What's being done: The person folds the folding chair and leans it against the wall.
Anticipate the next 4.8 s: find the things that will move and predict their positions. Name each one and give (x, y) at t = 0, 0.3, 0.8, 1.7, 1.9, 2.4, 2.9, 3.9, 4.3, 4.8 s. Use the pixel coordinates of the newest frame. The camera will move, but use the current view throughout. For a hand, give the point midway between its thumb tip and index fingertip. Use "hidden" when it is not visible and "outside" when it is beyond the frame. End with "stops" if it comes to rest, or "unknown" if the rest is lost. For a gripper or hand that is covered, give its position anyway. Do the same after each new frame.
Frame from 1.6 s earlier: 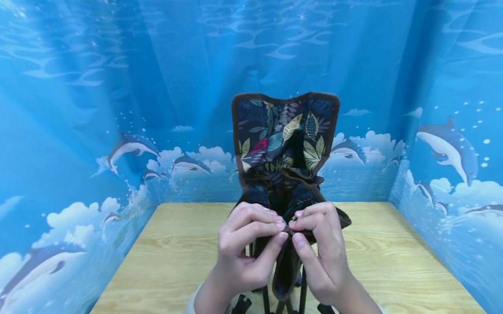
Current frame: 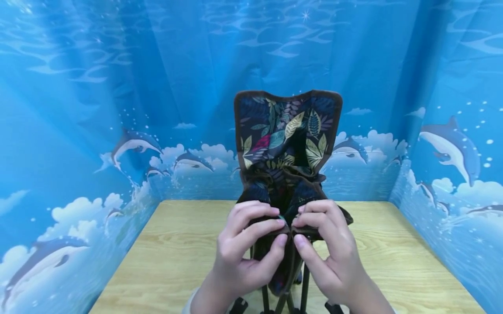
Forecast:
left hand: (283, 230) (277, 230) (261, 233) (252, 245) (253, 246) (257, 253) (262, 258) (264, 265) (265, 270) (266, 274)
right hand: (296, 228) (301, 230) (323, 238) (329, 247) (328, 247) (327, 253) (321, 259) (310, 271) (309, 272) (305, 273)

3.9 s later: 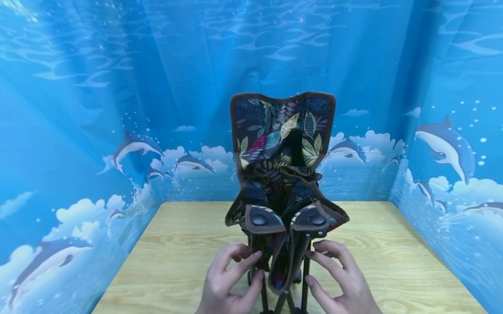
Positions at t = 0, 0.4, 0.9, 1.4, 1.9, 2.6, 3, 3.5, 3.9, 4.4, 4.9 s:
left hand: (261, 262) (262, 267) (264, 272) (266, 274) (269, 277) (273, 284) (274, 289) (275, 290) (273, 290) (272, 292) (276, 303)
right hand: (307, 268) (306, 269) (303, 271) (300, 275) (297, 281) (298, 284) (299, 285) (299, 286) (299, 287) (299, 292) (297, 299)

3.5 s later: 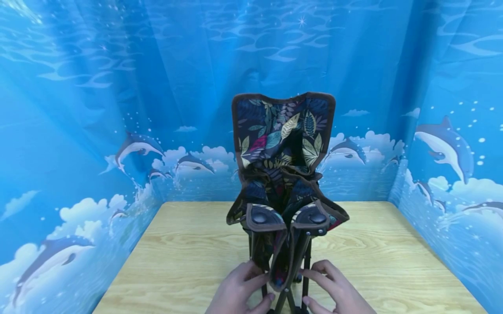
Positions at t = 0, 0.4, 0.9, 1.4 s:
left hand: (276, 288) (273, 289) (272, 291) (276, 301)
right hand: (299, 284) (299, 286) (299, 291) (298, 298)

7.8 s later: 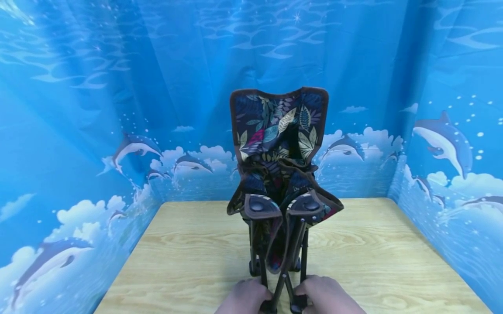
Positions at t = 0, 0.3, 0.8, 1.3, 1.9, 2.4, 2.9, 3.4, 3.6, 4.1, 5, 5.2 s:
leaf-patterned folding chair: (280, 188) (279, 187) (278, 184) (278, 182) (277, 178) (276, 174) (276, 172) (276, 170) stops
right hand: (300, 312) (298, 309) (298, 302) (296, 295) (294, 285) (293, 278) (291, 272) (291, 269) (290, 268) (289, 268) (288, 265) (289, 263)

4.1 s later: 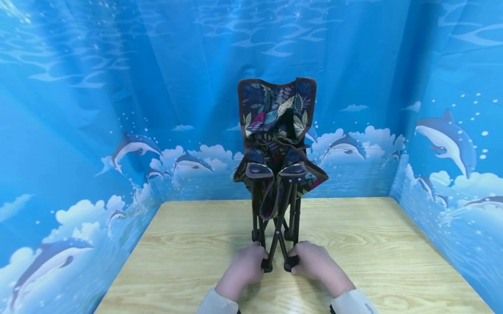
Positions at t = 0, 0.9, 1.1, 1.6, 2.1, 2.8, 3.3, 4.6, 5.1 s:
leaf-patterned folding chair: (277, 167) (277, 167) (277, 166) (276, 165) (276, 163) (276, 161) (276, 159) (276, 155) (277, 154)
left hand: (261, 270) (262, 266) (262, 265) (262, 261) (262, 256) (261, 254) (263, 250) (263, 241) (263, 241)
right hand: (290, 268) (289, 265) (289, 264) (288, 260) (288, 256) (287, 251) (287, 247) (286, 242) (285, 240)

